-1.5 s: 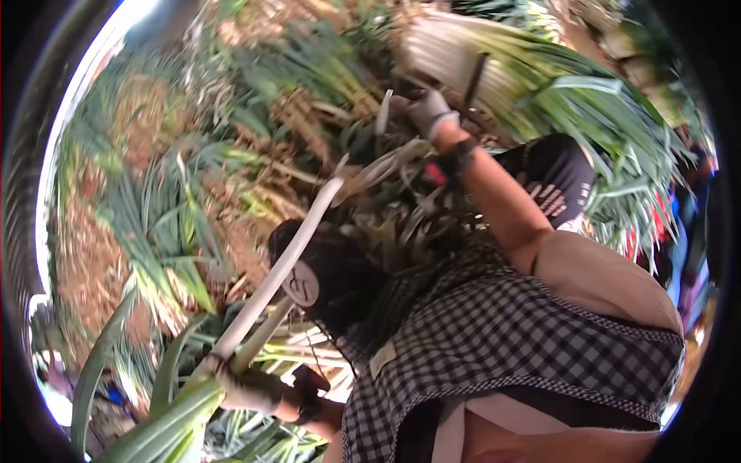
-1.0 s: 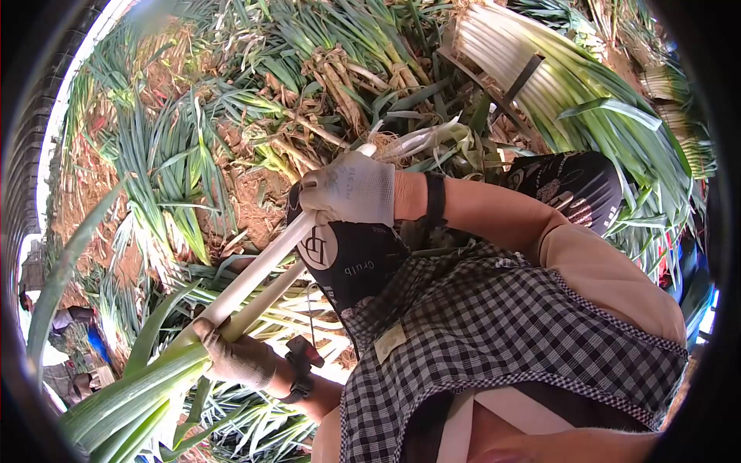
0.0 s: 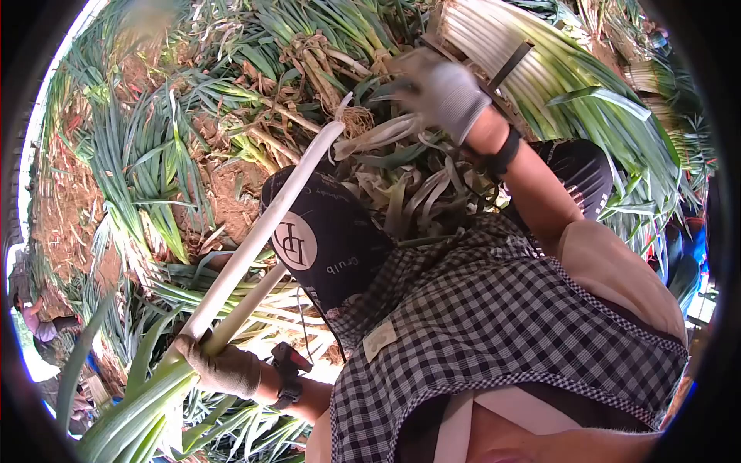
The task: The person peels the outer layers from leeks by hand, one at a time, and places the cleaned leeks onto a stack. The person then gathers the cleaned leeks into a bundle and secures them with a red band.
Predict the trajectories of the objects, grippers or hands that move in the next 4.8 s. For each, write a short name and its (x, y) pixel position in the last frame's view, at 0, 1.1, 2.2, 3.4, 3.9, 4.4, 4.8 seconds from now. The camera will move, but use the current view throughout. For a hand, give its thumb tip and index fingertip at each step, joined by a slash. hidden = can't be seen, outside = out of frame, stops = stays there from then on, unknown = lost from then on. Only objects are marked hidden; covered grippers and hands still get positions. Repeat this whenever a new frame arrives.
pair of peeled leeks: (220, 313) (223, 322) (240, 337) (242, 332) (244, 348) (238, 358) (180, 392)
left hand: (177, 342)/(175, 329) (196, 370)/(179, 354) (207, 403)/(187, 390) (197, 374)/(189, 365) (222, 409)/(195, 402) (216, 413)/(189, 406) (156, 454)/(148, 444)
right hand: (397, 91)/(390, 63) (324, 195)/(327, 184) (374, 194)/(356, 182) (371, 151)/(360, 137) (369, 195)/(357, 192) (387, 136)/(388, 112) (372, 76)/(377, 64)

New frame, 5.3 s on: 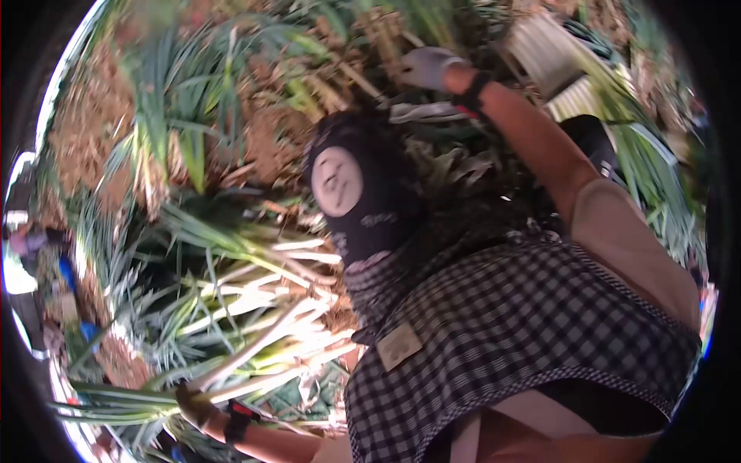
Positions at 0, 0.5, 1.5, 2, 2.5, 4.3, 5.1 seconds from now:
thick leek with green leaves: hidden (387, 36) (392, 10) (388, 8) outside outside outside
left hand: (177, 387)/(182, 382) (135, 276)/(128, 258) (308, 23)/(309, 31) (380, 5)/(381, 10) outside (417, 30)/(424, 39) (447, 87)/(451, 102)
right hand: (402, 78)/(406, 73) (408, 105)/(412, 95) (402, 34)/(397, 33) (507, 120)/(504, 98) (506, 93)/(501, 83) (520, 93)/(499, 129) (531, 93)/(490, 118)

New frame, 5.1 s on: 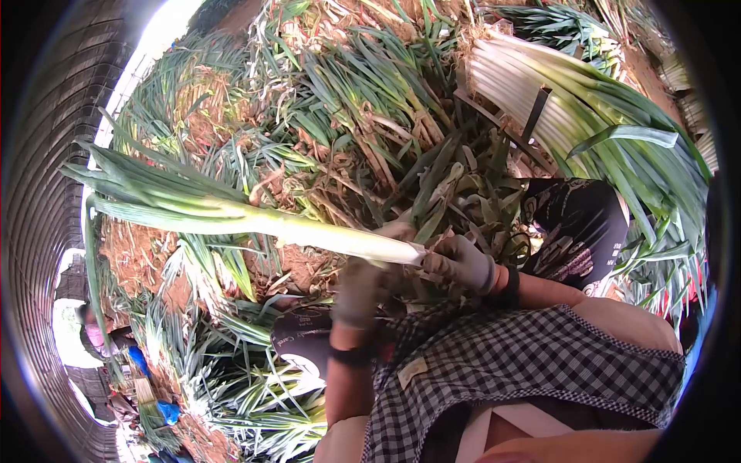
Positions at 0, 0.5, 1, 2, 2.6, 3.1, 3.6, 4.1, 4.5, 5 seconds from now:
thick leek with green leaves: (257, 220) (251, 216) (251, 257) (245, 229) (246, 241) (250, 262) (249, 298) (249, 285) (259, 300) (271, 281)
left hand: (381, 258)/(389, 266) (240, 228)/(272, 203) (290, 250)/(305, 230) (299, 291)/(297, 292) (205, 216)/(227, 206) (197, 238)/(217, 225) (187, 276)/(198, 278) (194, 313)/(199, 306) (203, 309)/(215, 309) (221, 283)/(228, 281)
right hand: (432, 264)/(421, 270) (420, 275)/(406, 289) (427, 295)/(406, 309) (419, 276)/(396, 291) (384, 287)/(391, 267) (283, 281)/(296, 287) (406, 340)/(396, 323) (476, 294)/(465, 257) (395, 239)/(388, 227) (368, 149)/(370, 145)

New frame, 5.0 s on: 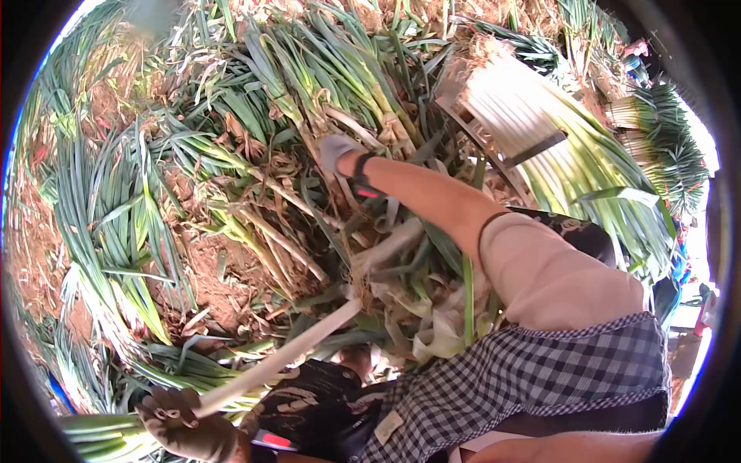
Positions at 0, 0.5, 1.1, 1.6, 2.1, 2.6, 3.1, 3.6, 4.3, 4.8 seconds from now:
thick leek with green leaves: (220, 396) (220, 384) (209, 309) (247, 337) (246, 351) (297, 317) (308, 307) (359, 293) (289, 359) (279, 309)
leek with green leaves and reddish base: (313, 133) (317, 146) (248, 231) (270, 173) (365, 198) (334, 266) (343, 256) (368, 240) (415, 183) (331, 274)
left hand: (144, 413)/(152, 407) (170, 376)/(182, 377) (246, 281)/(236, 254) (297, 337)/(285, 315) (271, 322)/(263, 294) (336, 293)/(332, 274) (348, 283)/(336, 269) (397, 265)/(379, 244) (311, 327)/(307, 313) (307, 283)/(303, 262)
right hand: (323, 157)/(324, 152) (323, 169)/(322, 166) (374, 353)/(368, 324) (324, 315)/(326, 304) (446, 332)/(440, 300) (384, 321)/(367, 280) (441, 270)/(454, 245) (375, 241)/(372, 221) (449, 196)/(435, 178) (361, 312)/(369, 271)

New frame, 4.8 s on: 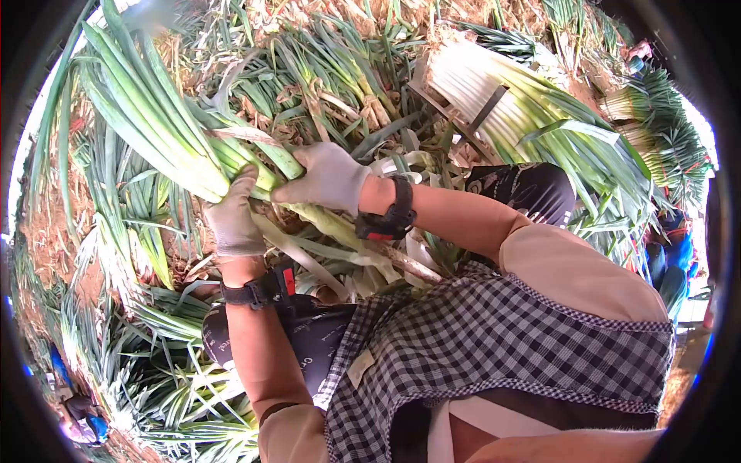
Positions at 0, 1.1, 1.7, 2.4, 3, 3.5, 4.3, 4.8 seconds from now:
thick leek with green leaves: (226, 197) (214, 205) (211, 216) (216, 216) (219, 212) (219, 215) (247, 209) (149, 148)
leek with green leaves and reddish base: (278, 191) (253, 193) (265, 208) (276, 206) (272, 202) (272, 204) (290, 187) (191, 155)
left hand: (247, 177)/(248, 165) (236, 186)/(236, 174) (246, 215)/(240, 208) (248, 213)/(244, 217) (249, 213)/(247, 213) (248, 214)/(242, 204) (271, 190)/(278, 186) (161, 118)/(170, 107)
right hand: (281, 198)/(296, 175) (282, 173)/(291, 173) (296, 209)/(298, 201) (354, 211)/(352, 201) (303, 206)/(304, 204) (297, 202)/(295, 205) (340, 223)/(330, 213) (224, 167)/(230, 211)

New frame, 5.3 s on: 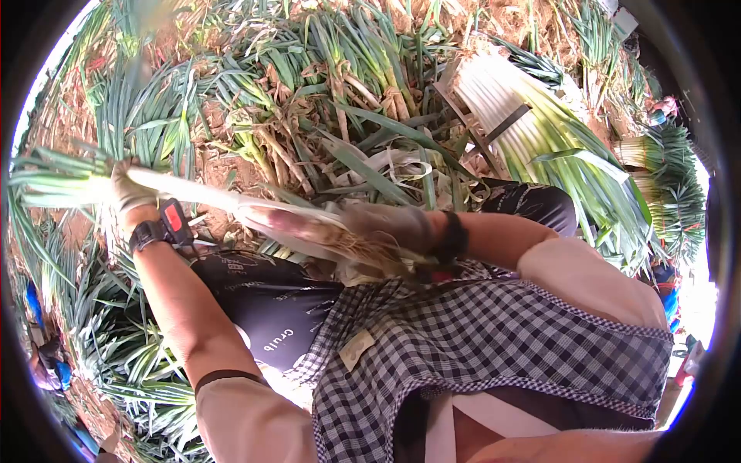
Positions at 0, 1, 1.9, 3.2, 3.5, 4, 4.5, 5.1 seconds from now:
thick leek with green leaves: (127, 193) (73, 282) (149, 346) (182, 371) (177, 368) (167, 367) (158, 361) (162, 349)
leek with green leaves and reddish base: (168, 185) (89, 266) (170, 332) (230, 369) (220, 375) (217, 369) (208, 360) (176, 355)
left hand: (123, 162)/(127, 158) (55, 315)/(43, 289) (130, 388)/(103, 347) outside/(185, 458) outside/(175, 457) (141, 441)/(143, 429) (129, 416)/(130, 407) (118, 409)/(120, 405)
right hand: (345, 214)/(327, 260) (349, 257)/(342, 216) (288, 167)/(280, 176) (327, 164)/(321, 162) (360, 148)/(357, 132) (303, 234)/(284, 223) (326, 217)/(306, 199) (309, 242)/(296, 226)

